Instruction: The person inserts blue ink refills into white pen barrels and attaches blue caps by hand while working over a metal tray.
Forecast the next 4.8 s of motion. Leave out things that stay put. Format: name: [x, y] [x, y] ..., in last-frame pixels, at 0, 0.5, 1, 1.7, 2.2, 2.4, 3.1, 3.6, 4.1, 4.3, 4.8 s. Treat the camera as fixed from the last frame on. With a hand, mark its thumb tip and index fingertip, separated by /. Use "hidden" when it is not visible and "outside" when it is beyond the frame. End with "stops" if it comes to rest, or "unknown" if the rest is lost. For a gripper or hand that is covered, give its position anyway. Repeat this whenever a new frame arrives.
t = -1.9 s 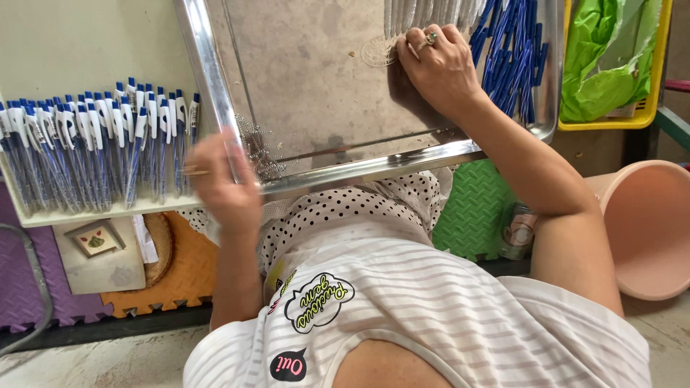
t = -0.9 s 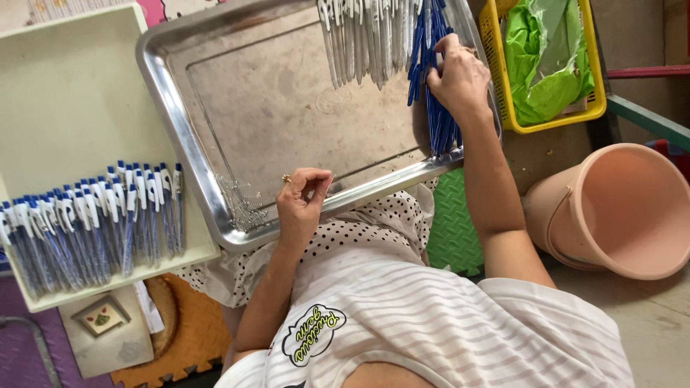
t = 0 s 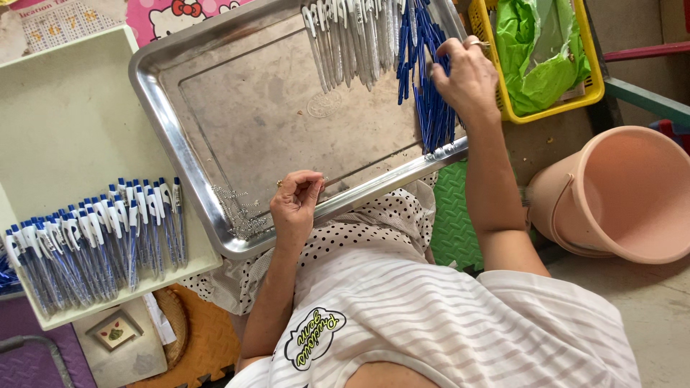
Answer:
white and clear pen barrel: hidden hidden hidden hidden hidden hidden hidden hidden [378, 30] [334, 68] [315, 187]
blue ink refill: hidden [440, 78] [343, 174] [353, 189] [361, 183] [351, 182] [457, 145] [476, 143] [459, 142] [426, 124] [336, 178]
small metal spring: hidden hidden hidden [305, 207] [310, 211] [310, 211] hidden hidden hidden hidden [322, 211]
left hand: [321, 183]/[320, 178] [322, 186]/[319, 179] [294, 189]/[282, 179] [305, 214]/[291, 210] [309, 223]/[296, 218] [314, 215]/[305, 216] [358, 131]/[361, 122] [369, 47]/[376, 3] [349, 44]/outside [313, 105]/[322, 92] [314, 199]/[321, 179]
right hand: [431, 65]/[440, 54] [440, 69]/[439, 70] [358, 178]/[357, 167] [358, 189]/[349, 186] [370, 178]/[360, 181] [353, 178]/[344, 179] [463, 129]/[458, 129] [483, 129]/[476, 126] [467, 129]/[460, 126] [436, 118]/[427, 112] [342, 165]/[334, 168]

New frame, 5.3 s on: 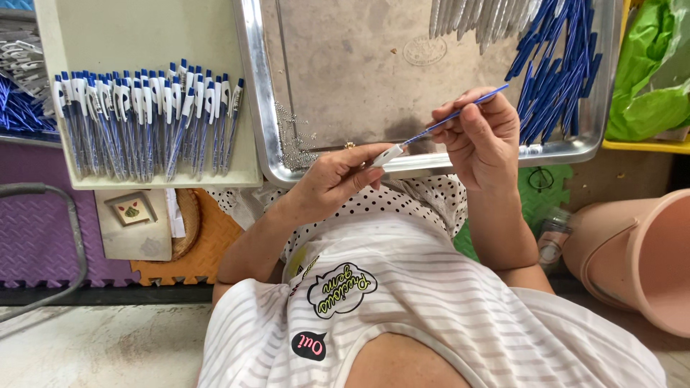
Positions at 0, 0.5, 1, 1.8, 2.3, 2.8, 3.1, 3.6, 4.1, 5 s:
white and clear pen barrel: [381, 160] [386, 153] [379, 150] [348, 163] [354, 164] [382, 169] [370, 169] [382, 177] [391, 180] [401, 184]
blue ink refill: [455, 114] [428, 109] hidden hidden hidden hidden hidden hidden hidden hidden
blue pen cap plunger: hidden hidden hidden hidden hidden [470, 162] [426, 169] [449, 143] [422, 146] [422, 156]
left hand: [380, 169]/[397, 143] [381, 161]/[407, 149] [371, 156]/[397, 147] [343, 166]/[364, 157] [349, 167]/[371, 156] [406, 183]/[410, 169] [402, 179]/[400, 172] [397, 188]/[411, 175] [398, 192]/[421, 176] [406, 202]/[424, 211]
right hand: [472, 110]/[462, 104] [416, 118]/[456, 57] [400, 170]/[389, 121] [550, 128]/[561, 131] [561, 128]/[577, 114] [457, 174]/[457, 162] [422, 181]/[418, 162] [467, 140]/[457, 128] [421, 141]/[418, 137] [417, 168]/[409, 159]

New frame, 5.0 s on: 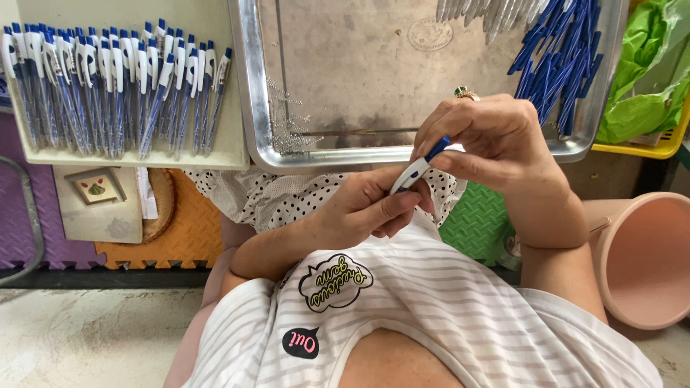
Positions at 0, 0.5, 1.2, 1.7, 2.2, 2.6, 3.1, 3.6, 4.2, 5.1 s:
white and clear pen barrel: [408, 178] [407, 167] [404, 165] [410, 162] [409, 158] [414, 160] [402, 143] [398, 142] [385, 135] [106, 43]
blue pen cap plunger: [436, 150] [436, 135] [423, 139] [433, 131] [433, 127] [441, 133] [421, 118] [418, 118] [398, 111] hidden
left hand: [413, 197]/[429, 207] [410, 185]/[432, 187] [405, 192]/[432, 188] [412, 192]/[441, 188] [410, 186]/[441, 183] [416, 184]/[441, 185] [403, 165]/[425, 154] [398, 160]/[409, 154] [389, 153]/[400, 161] [110, 52]/[101, 39]
right hand: [431, 162]/[421, 151] [457, 99]/[375, 110] [434, 119]/[408, 121] [443, 129]/[439, 119] [438, 125]/[439, 119] [437, 113]/[395, 111] [379, 166]/[375, 93] [427, 134]/[349, 129] [404, 152]/[343, 134] [524, 110]/[514, 86]

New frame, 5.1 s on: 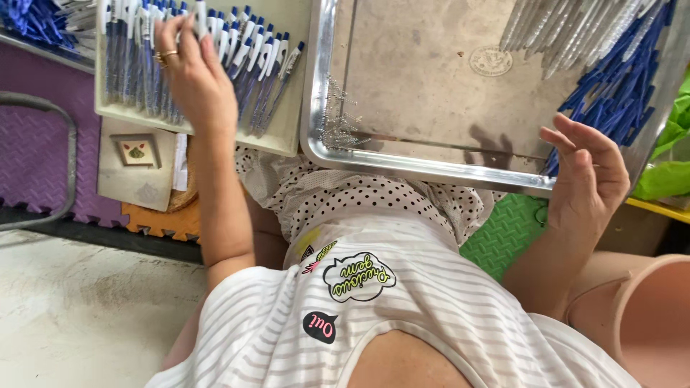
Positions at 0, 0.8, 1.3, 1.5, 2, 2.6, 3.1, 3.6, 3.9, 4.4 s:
blue ink refill: hidden hidden hidden hidden hidden [588, 133] outside [601, 142] [574, 172] [533, 175]
small metal spring: hidden hidden hidden hidden hidden hidden [620, 71] [524, 136] [498, 164] hidden
left hand: [202, 34]/[196, 21] [358, 96]/[364, 93] [356, 99]/[358, 93] [354, 105]/[368, 94] [361, 116]/[376, 105] [380, 114]/[392, 105] [610, 89]/[636, 53] [509, 147]/[528, 118] [488, 176]/[500, 156] [572, 192]/[632, 144]
right hand: [583, 151]/[575, 127] [621, 154]/[619, 144] [595, 114]/[609, 113] [575, 121]/[595, 122] [575, 120]/[586, 123] [611, 109]/[613, 104] outside [623, 149]/[639, 140] [586, 176]/[599, 166] [555, 173]/[553, 162]

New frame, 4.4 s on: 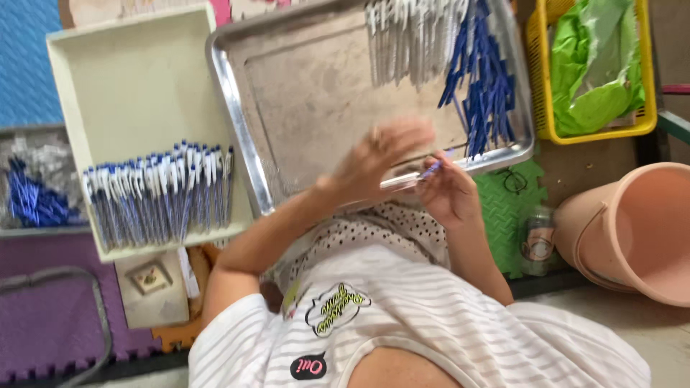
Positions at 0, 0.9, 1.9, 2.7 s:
blue ink refill: [429, 171] [474, 161] [493, 160] [443, 124]
bunch of white and clear pen barrels: [414, 39] [323, 59] [280, 78] [280, 78]
white and clear pen barrel: hidden hidden [450, 9] [349, 169]
left hand: [418, 183]/[430, 138] [368, 63]/[376, 28] [435, 9]/outside [340, 186]/[341, 160]
right hand: [445, 163]/[437, 156] [485, 158]/[480, 152] [504, 159]/[502, 153] [450, 123]/[452, 117]

